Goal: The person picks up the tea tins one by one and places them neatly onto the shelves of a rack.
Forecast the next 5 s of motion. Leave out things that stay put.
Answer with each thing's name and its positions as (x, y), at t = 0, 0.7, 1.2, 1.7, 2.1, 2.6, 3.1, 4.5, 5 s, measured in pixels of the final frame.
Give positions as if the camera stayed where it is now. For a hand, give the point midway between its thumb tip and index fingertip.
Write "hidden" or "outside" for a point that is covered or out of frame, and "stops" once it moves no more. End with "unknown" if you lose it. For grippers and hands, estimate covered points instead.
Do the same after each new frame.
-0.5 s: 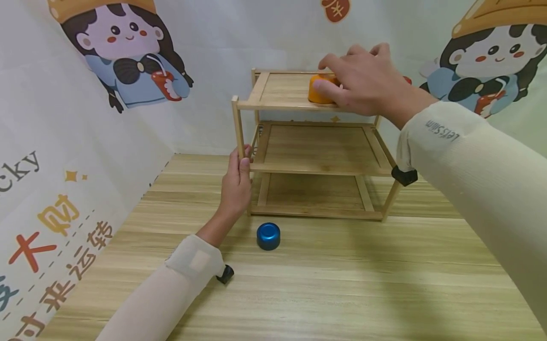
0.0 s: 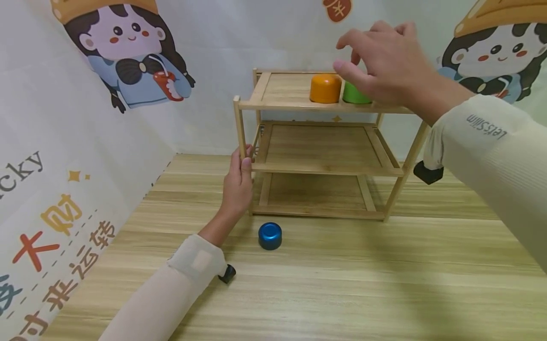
blue tea tin: (270, 236) (270, 236) (270, 236) (270, 236) (270, 236) (270, 236) (270, 236) (272, 223) (278, 206)
right hand: (327, 63) (299, 126) (277, 178) (266, 205) (260, 215) (257, 223) (255, 233) (259, 218) (264, 204)

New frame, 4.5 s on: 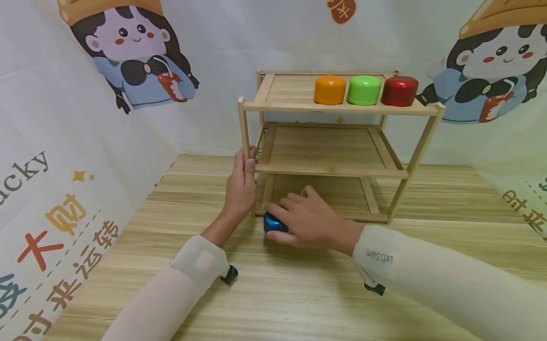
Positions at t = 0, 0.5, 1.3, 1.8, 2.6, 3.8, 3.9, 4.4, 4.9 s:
blue tea tin: (275, 224) (281, 207) (282, 178) (288, 130) (296, 80) (295, 85) stops
right hand: (262, 219) (268, 205) (268, 177) (271, 130) (279, 82) (279, 86) (279, 86) (278, 88) (291, 71)

